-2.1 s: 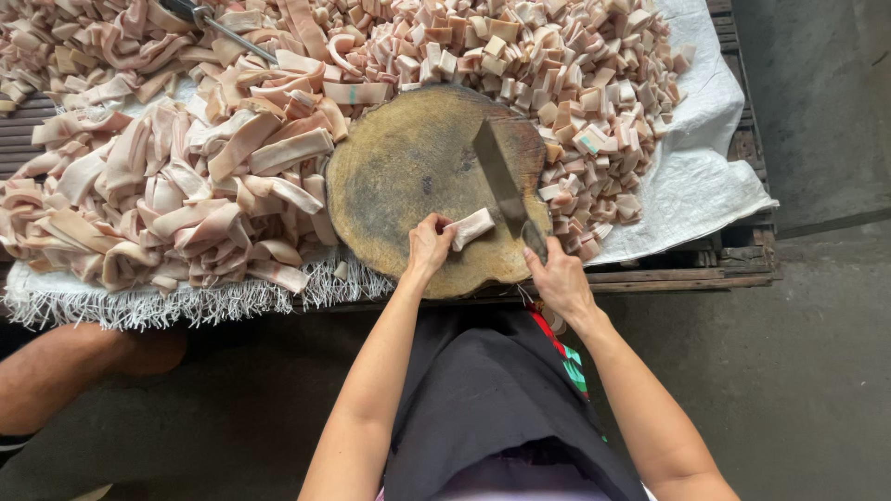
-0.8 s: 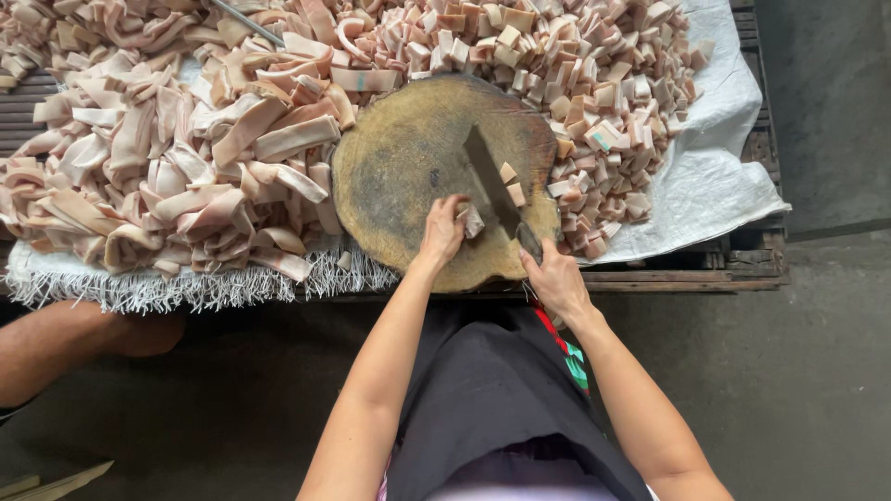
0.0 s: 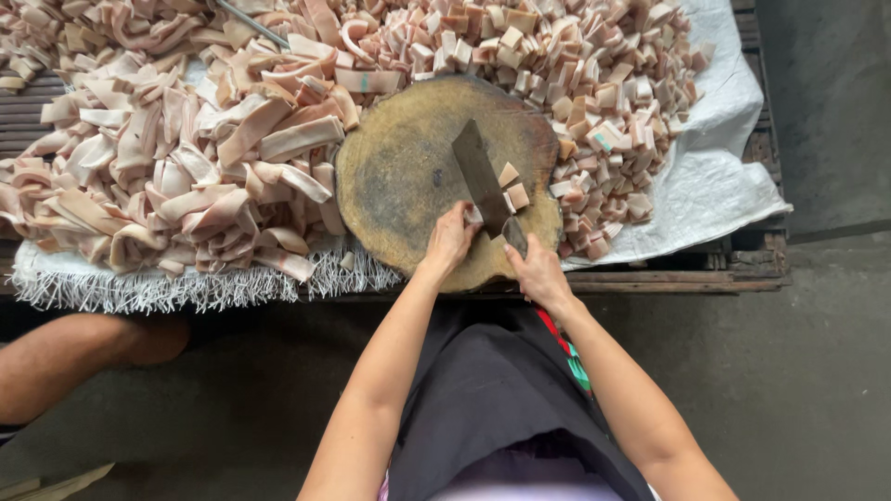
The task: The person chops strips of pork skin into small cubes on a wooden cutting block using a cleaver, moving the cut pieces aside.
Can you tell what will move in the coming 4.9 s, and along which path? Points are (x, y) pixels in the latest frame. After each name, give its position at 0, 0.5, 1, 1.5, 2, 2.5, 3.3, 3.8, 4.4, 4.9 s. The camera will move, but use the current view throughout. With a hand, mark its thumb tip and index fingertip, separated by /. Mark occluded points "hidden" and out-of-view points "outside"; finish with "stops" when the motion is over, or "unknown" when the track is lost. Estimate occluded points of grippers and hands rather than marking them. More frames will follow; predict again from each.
steel cleaver: (484, 184) (470, 197) (514, 187) (515, 181) (489, 147) (515, 132) (487, 134) (479, 149) (485, 197) (492, 186)
long pale pork skin strip: (303, 182) (303, 182) (313, 157) (473, 212) (467, 214) (470, 212) (469, 215) hidden hidden hidden
left hand: (477, 225)/(469, 206) (338, 197)/(324, 191) (322, 159)/(317, 159) (448, 220)/(443, 219) (439, 223)/(431, 214) (447, 219)/(443, 214) (455, 217)/(450, 213) (423, 211)/(419, 194) (340, 217)/(318, 211) (347, 218)/(331, 219)
right hand: (508, 249)/(524, 251) (506, 269)/(517, 267) (534, 250)/(549, 250) (534, 249)/(545, 252) (514, 235)/(528, 229) (530, 222)/(543, 224) (507, 234)/(518, 231) (505, 239)/(516, 237) (517, 261)/(533, 255) (511, 252)/(531, 250)

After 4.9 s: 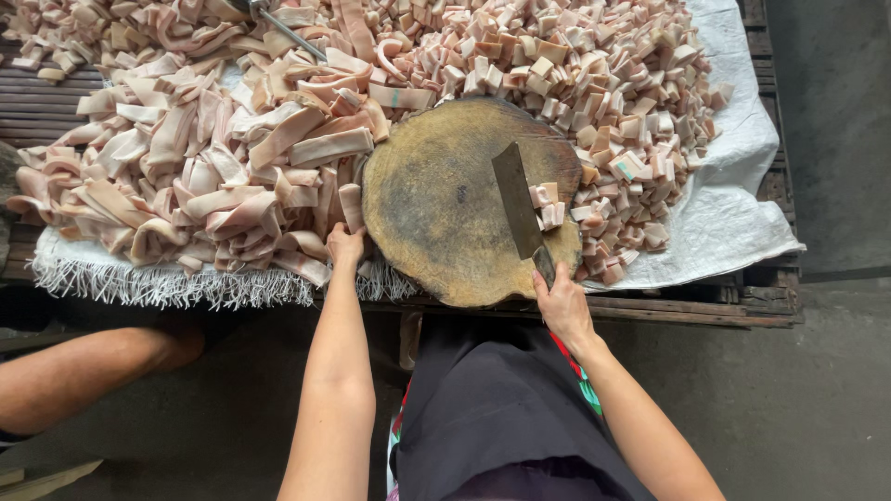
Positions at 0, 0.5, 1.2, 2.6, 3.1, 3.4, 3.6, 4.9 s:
steel cleaver: (519, 206) (527, 202) (519, 137) (478, 205) (487, 157) (465, 204) (481, 180) (522, 197)
long pinkish pork skin strip: (351, 207) (398, 166) (472, 226) (473, 230) (472, 229) (461, 236) hidden hidden
long curved pork skin strip: (302, 266) (302, 266) (302, 266) (302, 266) (302, 266) (302, 266) (302, 266) (274, 230)
left hand: (366, 224)/(349, 224) (422, 197)/(405, 179) (440, 231)/(434, 221) (456, 230)/(452, 226) (457, 232)/(453, 223) (457, 233)/(453, 223) (410, 218)/(408, 221) (277, 237)/(276, 221)
right hand: (535, 273)/(553, 272) (540, 268)/(558, 265) (535, 241)/(546, 238) (500, 268)/(518, 263) (508, 257)/(520, 258) (492, 269)/(512, 268) (513, 267)/(527, 262) (534, 260)/(550, 270)

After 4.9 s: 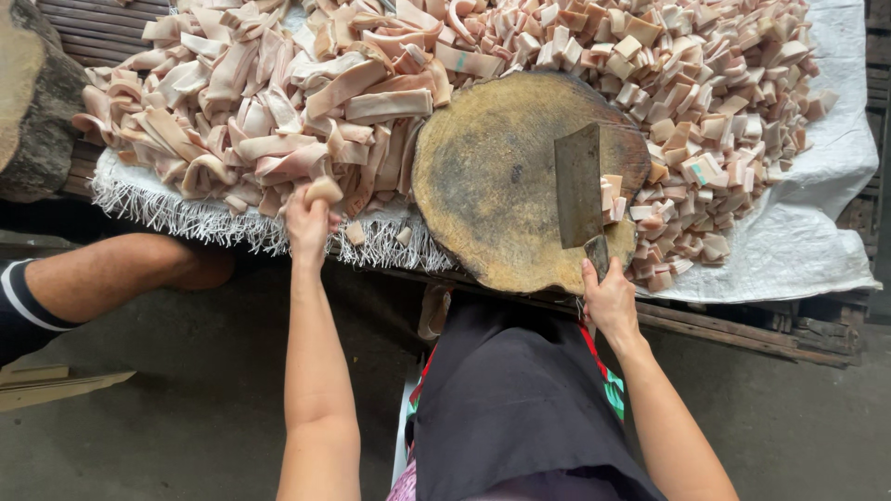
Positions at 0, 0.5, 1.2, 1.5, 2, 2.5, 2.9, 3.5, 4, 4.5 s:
steel cleaver: (581, 192) (585, 197) (586, 198) (587, 197) (507, 196) (459, 213) (477, 208) (568, 198) (512, 200) (499, 164)
long curved pork skin strip: (320, 193) (509, 213) (517, 246) stops
ragged pork skin strip: hidden (505, 148) (482, 160) (482, 160) (482, 160) (482, 160) (482, 160) (487, 158) (481, 163) (504, 153)
pink pork skin strip: hidden hidden (418, 190) (419, 188) (444, 201) (434, 179) (425, 162) (435, 174) (435, 174) (446, 160)
left hand: (321, 201)/(322, 184) (464, 198)/(488, 160) (485, 189)/(471, 183) (474, 178)/(468, 190) (451, 215)/(437, 184) (437, 214)/(435, 194) (434, 164)/(414, 142) (484, 172)/(454, 149) (480, 181)/(463, 176) (458, 182)/(436, 150)
right hand: (584, 261)/(597, 274) (588, 266)/(601, 276) (588, 269)/(603, 275) (590, 268)/(605, 276) (537, 281)/(550, 277) (494, 276)/(513, 268) (513, 280)/(528, 279) (586, 268)/(608, 270) (536, 264)/(553, 259) (523, 228)/(542, 227)

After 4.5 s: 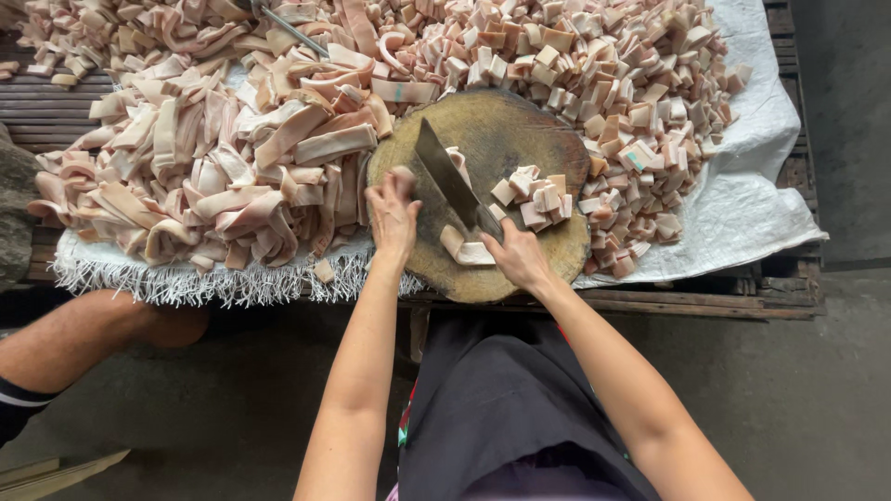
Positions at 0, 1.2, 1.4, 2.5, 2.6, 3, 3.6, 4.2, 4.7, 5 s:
steel cleaver: (450, 178) (559, 193) (558, 193) (547, 166) (554, 134) (531, 174) (511, 189) (501, 229) (544, 209) (544, 208)
long curved pork skin strip: (465, 249) (465, 249) (465, 249) (465, 249) (465, 249) (465, 249) (465, 249) (472, 263) (498, 229) (516, 198)
ragged pork skin strip: (454, 167) (510, 222) (510, 221) (510, 212) (511, 211) (502, 215) (499, 215) hidden hidden hidden
left hand: (415, 201)/(389, 174) (490, 214)/(486, 198) (490, 210)/(482, 210) (486, 221)/(479, 218) (487, 221)/(480, 218) (488, 221)/(482, 219) (491, 217)/(484, 215) (458, 265)/(438, 243) (490, 226)/(485, 201) (482, 206)/(474, 186)
right hand: (482, 234)/(500, 230) (572, 259)/(590, 261) (571, 261)/(588, 264) (563, 239)/(571, 243) (565, 230)/(574, 234) (550, 242)/(564, 247) (537, 253)/(552, 254) (541, 286)/(558, 281) (558, 276)/(575, 278) (557, 274)/(574, 274)

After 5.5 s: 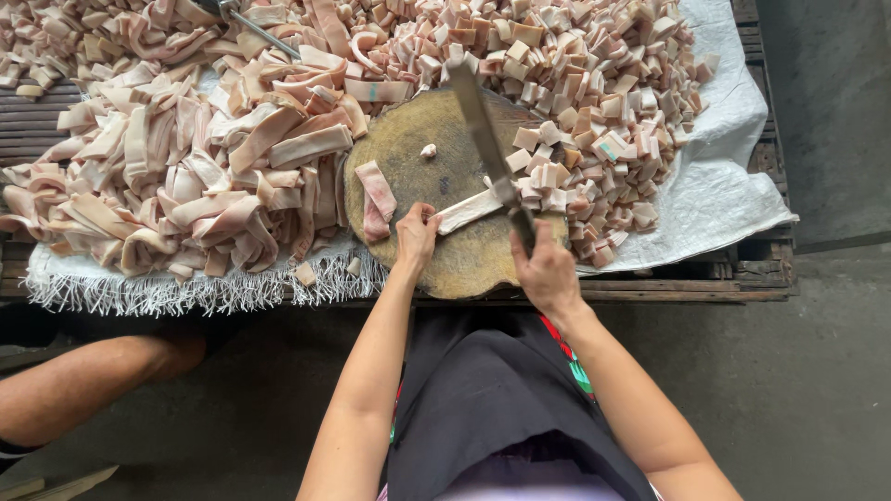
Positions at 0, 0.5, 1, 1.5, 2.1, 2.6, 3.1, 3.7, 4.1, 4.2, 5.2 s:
steel cleaver: (487, 146) (502, 128) (488, 159) (463, 190) (455, 193) (456, 209) (498, 180) (499, 196) (494, 131) (459, 176) (462, 146)
long curved pork skin strip: (469, 210) (468, 212) (466, 214) (460, 217) (451, 221) hidden hidden hidden hidden hidden hidden
pink pork skin strip: (374, 223) (374, 223) (374, 223) (374, 223) (374, 223) (380, 208) (386, 193) (467, 223) (454, 224) stops
left hand: (438, 215)/(430, 211) (438, 216)/(436, 211) (441, 216)/(438, 212) (444, 218)/(440, 214) (449, 221)/(442, 212) (378, 186)/(365, 173) (400, 198)/(392, 197) (444, 226)/(436, 222) (430, 231)/(424, 226) (430, 230)/(424, 227) (438, 223)/(435, 221)
right hand: (516, 238)/(532, 234) (524, 231)/(536, 225) (516, 240)/(527, 246) (496, 254)/(512, 254) (491, 258)/(506, 261) (502, 272)/(513, 259) (526, 258)/(535, 263) (524, 263)/(537, 265) (513, 241)/(524, 237) (491, 257)/(507, 254) (498, 238)/(512, 232)

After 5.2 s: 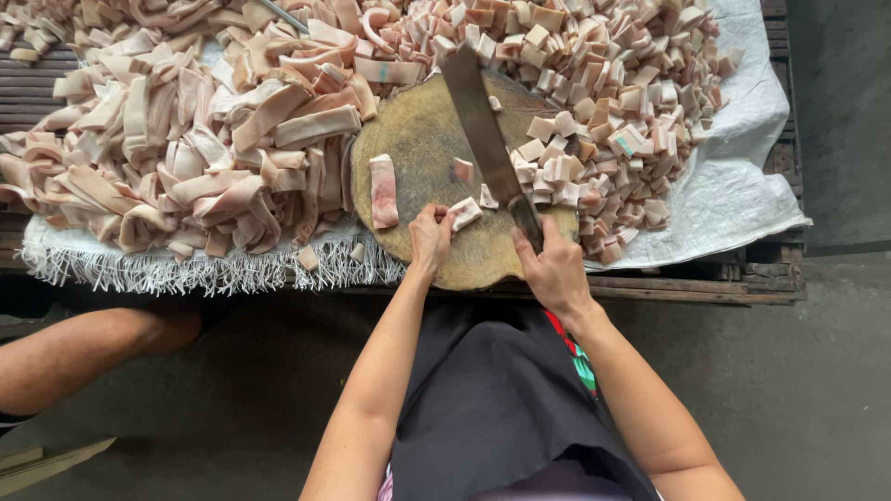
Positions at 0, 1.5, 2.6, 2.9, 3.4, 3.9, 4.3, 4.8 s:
steel cleaver: (484, 136) (521, 188) (482, 166) (492, 162) (475, 133) (495, 209) (467, 158) (520, 173)
pink pork skin strip: (383, 191) (443, 170) (468, 213) (465, 205) (464, 195) (462, 213) (462, 212) (480, 202)
left hand: (451, 214)/(448, 211) (430, 201)/(437, 190) (444, 218)/(439, 212) (444, 213)/(443, 209) (438, 201)/(439, 196) (444, 206)/(444, 203) (441, 218)/(456, 204) (462, 204)/(460, 196)
right hand: (517, 234)/(530, 228) (539, 257)/(554, 259) (510, 246)/(524, 246) (520, 241)/(530, 247) (505, 234)/(516, 229) (523, 280)/(540, 282) (491, 226)/(511, 225) (544, 245)/(557, 247)

